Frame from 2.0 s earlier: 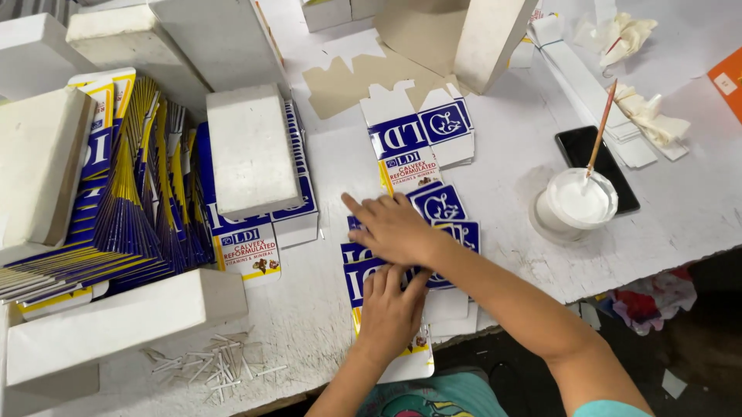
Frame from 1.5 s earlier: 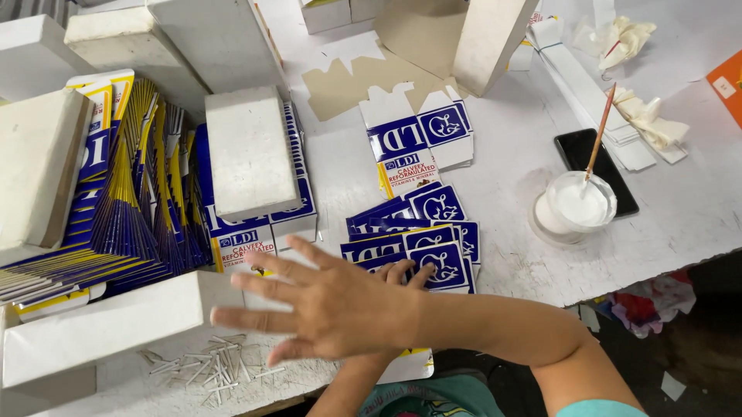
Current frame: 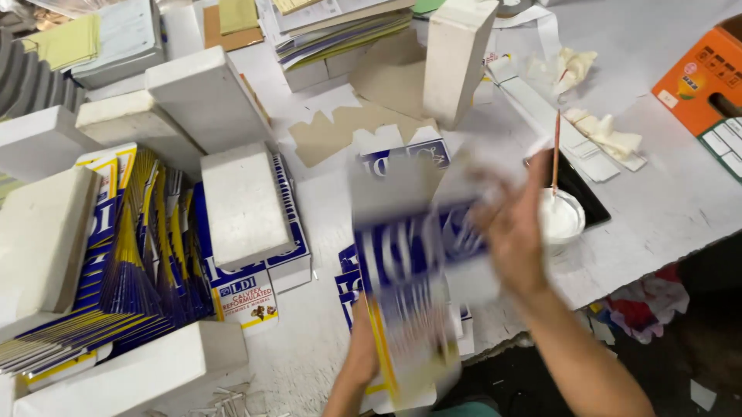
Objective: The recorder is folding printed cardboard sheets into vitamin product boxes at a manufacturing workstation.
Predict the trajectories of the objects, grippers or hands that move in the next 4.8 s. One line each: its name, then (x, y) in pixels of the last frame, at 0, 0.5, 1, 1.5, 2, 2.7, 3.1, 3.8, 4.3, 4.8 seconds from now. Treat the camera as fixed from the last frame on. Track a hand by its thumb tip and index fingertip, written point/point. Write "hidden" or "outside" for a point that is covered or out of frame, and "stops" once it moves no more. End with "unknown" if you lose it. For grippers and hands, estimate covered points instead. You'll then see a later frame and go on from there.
blue and white LDI carton: (417, 266) (404, 329) (406, 299) (408, 297) (420, 292) (415, 298) (415, 299) (407, 303) (408, 309) (408, 313)
blue and white LDI carton: (402, 156) (402, 156) (402, 156) (402, 156) (402, 156) (402, 156) (402, 156) (402, 156) (392, 169) (380, 174)
left hand: (370, 315)/(379, 290) (355, 295)/(358, 291) (407, 314)/(360, 273) (403, 313)/(359, 273) (410, 311)/(368, 267) (411, 307)/(366, 273) (413, 308)/(364, 274) (401, 298)/(363, 266) (437, 323)/(429, 282) (437, 322)/(425, 281)
right hand: (474, 210)/(536, 155) (432, 288)/(428, 263) (447, 273)/(443, 232) (496, 250)/(487, 225) (517, 241)/(531, 221) (391, 285)/(382, 262) (446, 265)/(474, 225) (423, 250)/(439, 204) (420, 144)/(436, 99) (394, 159)/(423, 113)

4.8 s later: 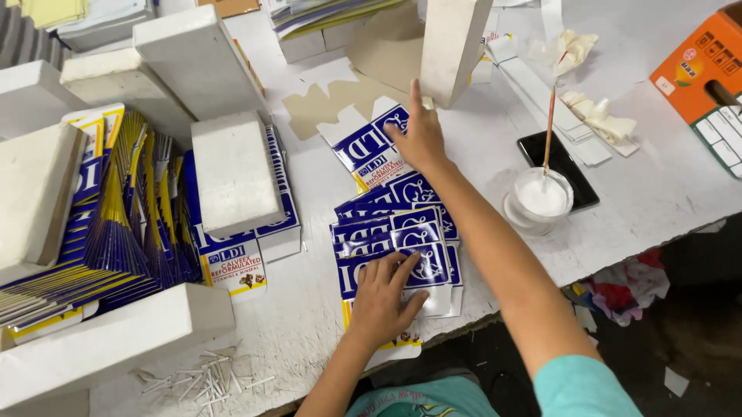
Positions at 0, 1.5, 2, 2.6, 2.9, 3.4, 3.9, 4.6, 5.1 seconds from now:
blue and white LDI carton: (373, 145) (403, 267) (402, 272) (406, 292) (409, 300) (393, 284) (392, 282) hidden hidden
blue and white LDI carton: hidden (396, 138) (396, 138) (396, 138) (396, 138) (385, 144) (374, 143) (386, 288) (401, 290)
left hand: (426, 295)/(415, 254) (397, 276)/(358, 239) (407, 286)/(357, 248) (395, 277)/(363, 259) (378, 264)/(377, 266) (395, 283)/(409, 252) (408, 281)/(412, 254) (344, 256)/(353, 231) (360, 251)/(381, 262)
right hand: (389, 131)/(420, 83) (439, 247)/(459, 203) (453, 241)/(447, 224) (449, 243)/(463, 208) (447, 245)/(446, 214) (390, 145)/(417, 106) (403, 120)/(408, 67) (434, 245)/(470, 196) (443, 254)/(438, 221)

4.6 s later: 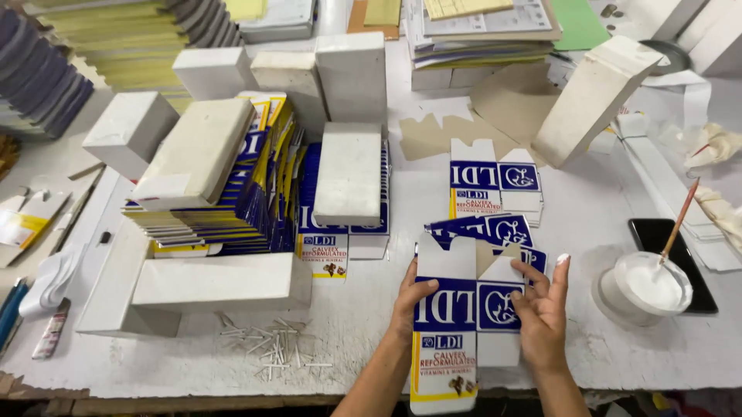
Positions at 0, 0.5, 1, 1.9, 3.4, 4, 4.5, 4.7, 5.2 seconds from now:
blue and white LDI carton: (466, 319) (477, 325) (481, 314) (481, 313) (478, 312) stops
left hand: (429, 276)/(438, 256) (440, 277)/(456, 294) (465, 318)/(445, 272) (474, 326)/(441, 270) (475, 328)/(438, 269) (473, 328)/(438, 272) stops
right hand: (518, 294)/(568, 255) (526, 305)/(524, 271) (513, 303)/(556, 266) (510, 296)/(555, 265) (555, 300)/(588, 264) (559, 312)/(547, 274) (555, 294)/(533, 270) (550, 292)/(530, 275) (461, 295)/(444, 267)

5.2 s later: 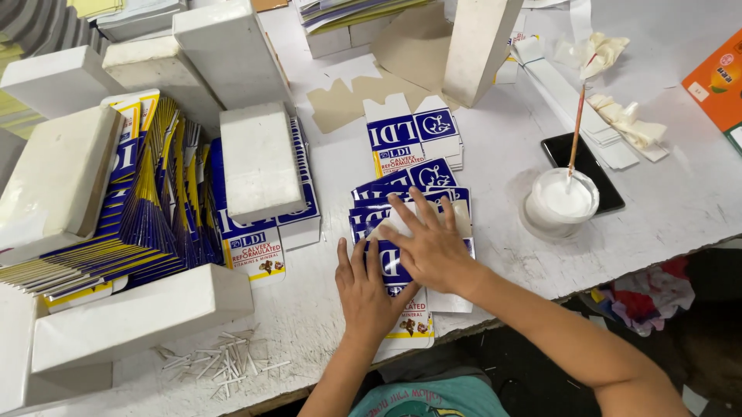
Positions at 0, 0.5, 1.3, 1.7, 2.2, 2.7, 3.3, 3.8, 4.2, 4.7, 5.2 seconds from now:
bunch of folded blue LDI cartons: (406, 191) (406, 191) (406, 191) (413, 231) (421, 298) (444, 334) (390, 291) (347, 291) (389, 287) (389, 279) (398, 275)
blue and white LDI carton: (420, 266) (419, 274) (414, 260) (408, 270) (424, 328) (439, 365) hidden hidden hidden hidden hidden
left hand: (418, 282)/(372, 241) (411, 277)/(375, 253) (428, 249)/(404, 206) (422, 244)/(401, 154) (444, 298)/(415, 213) (456, 349)/(447, 260) (381, 327)/(351, 225) (347, 311)/(328, 278) (388, 312)/(362, 255) (406, 316)/(333, 247) (410, 326)/(379, 276)
right hand: (402, 255)/(381, 232) (458, 237)/(486, 198) (465, 242)/(502, 209) (536, 322)/(575, 297) (462, 354)/(462, 336) (450, 384)/(451, 350) (435, 329)/(450, 246) (471, 239)/(484, 179) (465, 223)/(437, 191) (452, 242)/(461, 209) (444, 253)/(457, 225)

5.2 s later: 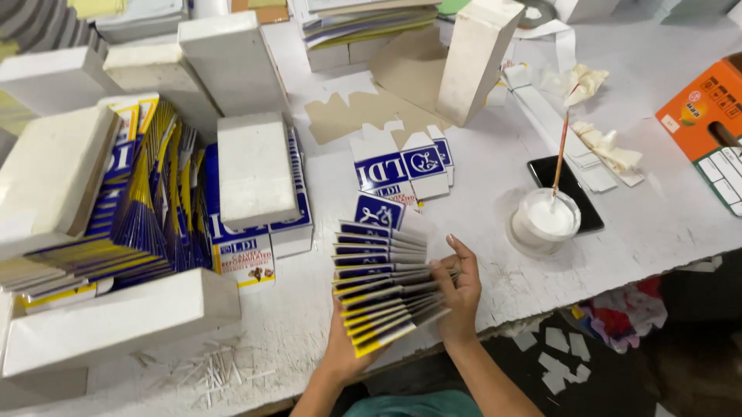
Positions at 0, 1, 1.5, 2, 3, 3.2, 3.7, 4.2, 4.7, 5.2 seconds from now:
bunch of folded blue LDI cartons: (388, 284) (371, 250) (388, 281) (384, 313) (388, 245) (410, 235) (429, 220) (435, 211) (385, 231) (407, 267)
left hand: (399, 335)/(369, 284) (375, 293)/(348, 259) (368, 305)/(330, 276) (398, 344)/(362, 290) (408, 315)/(336, 253) (345, 285)/(338, 231) (365, 265)/(373, 221) (378, 256)/(380, 218) (401, 284)/(360, 237) (396, 259)/(374, 239)
right hand: (434, 263)/(447, 236) (438, 253)/(438, 232) (405, 354)/(469, 198) (381, 312)/(394, 256) (445, 211)/(460, 194) (450, 199)/(462, 185) (450, 210)/(451, 202) (466, 173)/(452, 174) (459, 218)/(484, 198) (463, 273)/(467, 256)

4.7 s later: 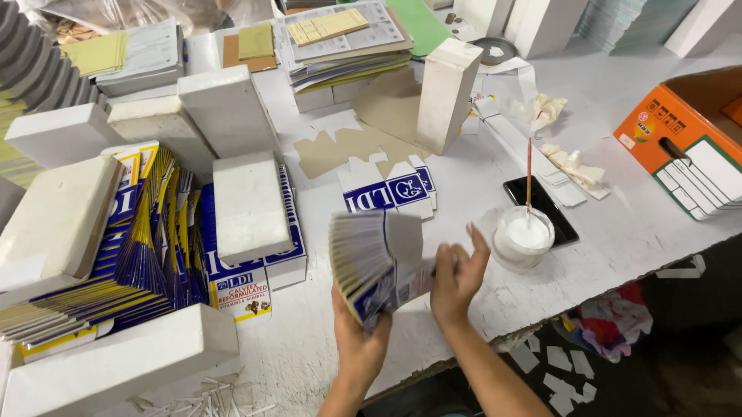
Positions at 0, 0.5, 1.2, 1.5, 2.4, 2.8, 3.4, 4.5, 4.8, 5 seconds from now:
bunch of folded blue LDI cartons: (377, 264) (400, 300) (385, 327) (390, 335) (350, 282) stops
blue and white LDI carton: (385, 195) (385, 195) (385, 195) (385, 195) (386, 209) (395, 185) (408, 339) (410, 312) (408, 310) (406, 308)
left hand: (394, 316)/(352, 272) (388, 292)/(367, 273) (378, 283)/(363, 277) (376, 322)/(358, 276) (414, 347)/(426, 314) (409, 342)/(422, 312) (373, 307)/(380, 296) (403, 329)/(360, 288) (398, 326)/(357, 287) (397, 325)/(358, 290)
right hand: (445, 249)/(468, 228) (455, 303)/(458, 286) (405, 272)/(419, 234) (413, 301)/(429, 257) (402, 198)/(426, 163) (459, 183)/(500, 130) (446, 294)/(442, 258) (498, 256)/(512, 240) (504, 256)/(517, 234) (502, 256)/(506, 240)

